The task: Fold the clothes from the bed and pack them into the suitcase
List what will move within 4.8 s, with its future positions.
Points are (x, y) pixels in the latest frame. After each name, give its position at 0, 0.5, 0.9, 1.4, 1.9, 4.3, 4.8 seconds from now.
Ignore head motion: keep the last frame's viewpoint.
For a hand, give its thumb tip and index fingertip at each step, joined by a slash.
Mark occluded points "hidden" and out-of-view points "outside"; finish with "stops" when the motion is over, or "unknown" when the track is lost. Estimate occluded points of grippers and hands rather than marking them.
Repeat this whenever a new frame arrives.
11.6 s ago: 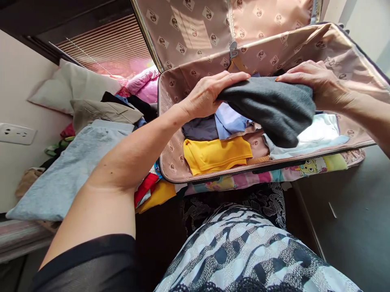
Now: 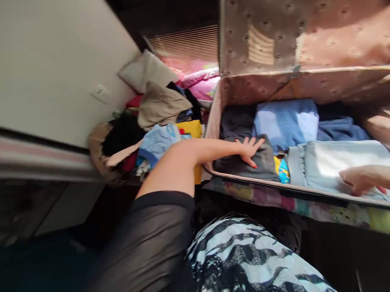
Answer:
small light blue and white garment bundle: (160, 142) (160, 142) (168, 145) (159, 148) (156, 154) (149, 150) (182, 108)
left hand: (252, 168)/(261, 140) (194, 151)/(198, 131) (186, 165)/(172, 141) (178, 171)/(179, 158) (155, 172)/(160, 169) (133, 147)/(149, 147) (137, 125)/(163, 126)

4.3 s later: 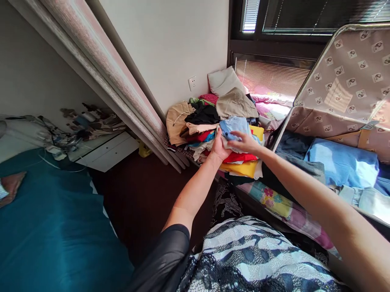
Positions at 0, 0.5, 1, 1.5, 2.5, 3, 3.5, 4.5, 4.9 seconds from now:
small light blue and white garment bundle: (234, 131) (297, 112) (345, 175) (339, 189) hidden hidden (388, 178) (350, 190) (334, 164)
left hand: (223, 125)/(234, 130) (274, 109)/(289, 116) (279, 140)/(278, 142) (272, 140)/(273, 142) (268, 144)/(268, 147) (343, 133)/(340, 145) (362, 157)/(360, 171) unknown
right hand: (231, 141)/(230, 135) (301, 117)/(294, 112) (352, 201)/(341, 191) (339, 216)/(331, 207) unknown

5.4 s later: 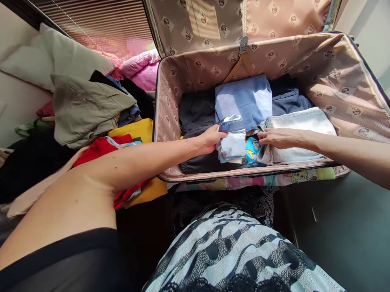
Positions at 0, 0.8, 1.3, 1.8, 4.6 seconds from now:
small light blue and white garment bundle: (232, 140) (253, 150) (249, 151) (232, 167) (232, 167)
small red garment: (102, 154) (102, 154) (102, 154) (103, 172) (241, 100)
left hand: (231, 137)/(227, 129) (245, 164)/(255, 150) (234, 168)/(237, 173) (137, 186)/(133, 169) (136, 177)/(133, 167)
right hand: (268, 140)/(262, 147) (269, 145)/(256, 136) (260, 160)/(246, 142) (223, 143)/(237, 132) (254, 74)/(246, 75)

